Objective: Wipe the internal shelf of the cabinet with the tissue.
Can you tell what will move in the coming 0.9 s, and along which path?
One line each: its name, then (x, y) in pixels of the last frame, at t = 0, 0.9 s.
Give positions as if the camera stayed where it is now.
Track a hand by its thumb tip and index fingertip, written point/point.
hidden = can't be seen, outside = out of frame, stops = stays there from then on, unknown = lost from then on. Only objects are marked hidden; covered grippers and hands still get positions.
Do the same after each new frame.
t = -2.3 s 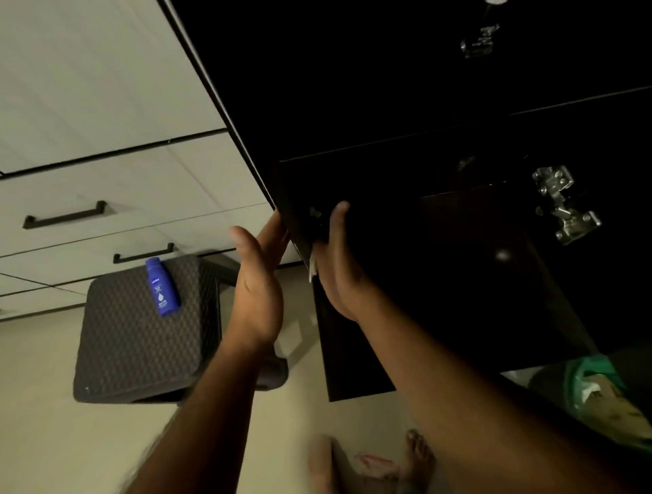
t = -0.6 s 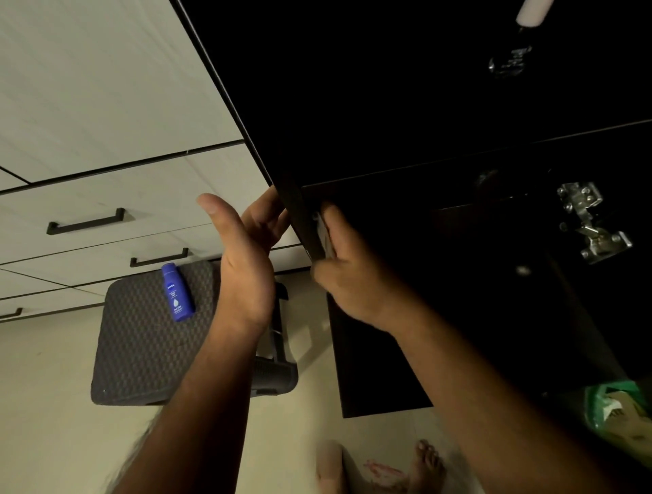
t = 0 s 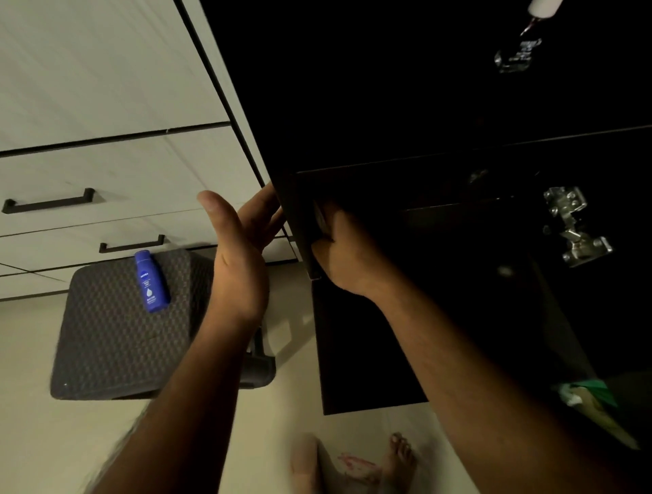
white tissue: (321, 219) (384, 251)
left hand: (211, 204)/(296, 179) (358, 335)/(347, 296)
right hand: (309, 237)/(301, 209) (387, 250)/(379, 243)

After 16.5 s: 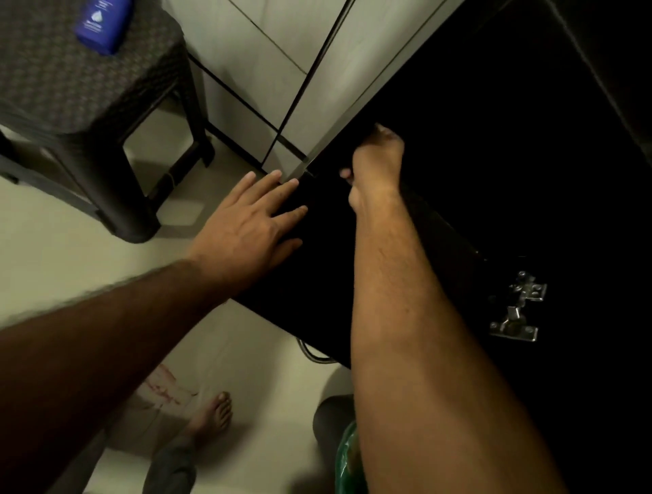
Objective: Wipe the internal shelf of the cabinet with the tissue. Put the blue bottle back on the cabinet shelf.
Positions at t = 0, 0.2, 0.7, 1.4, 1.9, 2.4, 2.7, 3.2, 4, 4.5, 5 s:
white tissue: hidden hidden (351, 277) (282, 248) (417, 331) (371, 413) (308, 360) (31, 83) (5, 11) stops
blue Nivea lotion bottle: (105, 20) (105, 20) (105, 20) (105, 20) (105, 20) (105, 20) (105, 20) (105, 20) (105, 20) (105, 20) (117, 6)
left hand: (293, 242)/(301, 206) (287, 246)/(295, 207) (269, 284)/(280, 236) (230, 272)/(237, 234) (302, 318)/(313, 275) (311, 428)/(302, 397) (315, 383)/(318, 362) (21, 84)/(18, 90) outside outside outside
right hand: (368, 133)/(360, 121) (338, 164)/(342, 146) (351, 281)/(354, 289) (296, 254)/(294, 240) (426, 331)/(424, 340) (360, 427)/(371, 412) (289, 377)/(304, 331) (43, 106)/(56, 94) (39, 26)/(53, 28) outside/(144, 2) outside/(132, 6)

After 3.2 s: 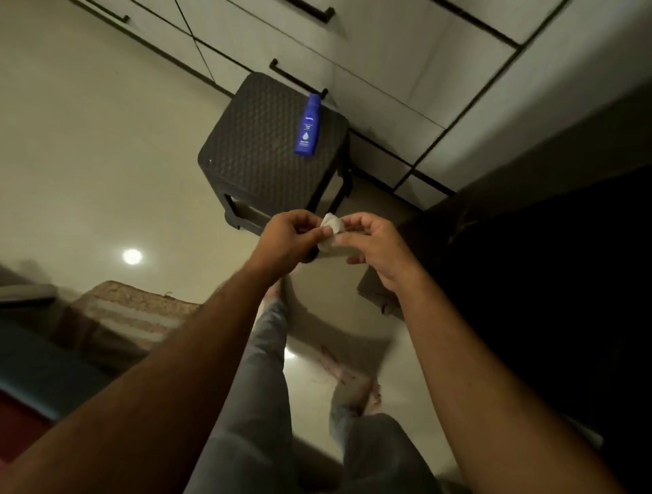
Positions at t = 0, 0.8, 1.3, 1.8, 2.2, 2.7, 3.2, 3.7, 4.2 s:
white tissue: (331, 226) (264, 150) stops
blue Nivea lotion bottle: (308, 126) (308, 126) (308, 126) (316, 126) (332, 158) (452, 283) (582, 319) (631, 264) (612, 246)
left hand: (330, 229)/(328, 232) (250, 141)/(255, 139) (292, 111)/(293, 106) (304, 126)/(304, 117) (321, 163)/(320, 151) (441, 305)/(443, 281) (563, 328)/(572, 304) (614, 269)/(624, 247) (599, 247)/(606, 223)
right hand: (336, 236)/(335, 225) (279, 153)/(283, 150) (320, 117)/(328, 115) (318, 126)/(325, 124) (338, 164)/(342, 155) (465, 304)/(472, 281) (576, 337)/(598, 333) (627, 279)/(645, 271) (616, 259)/(631, 253)

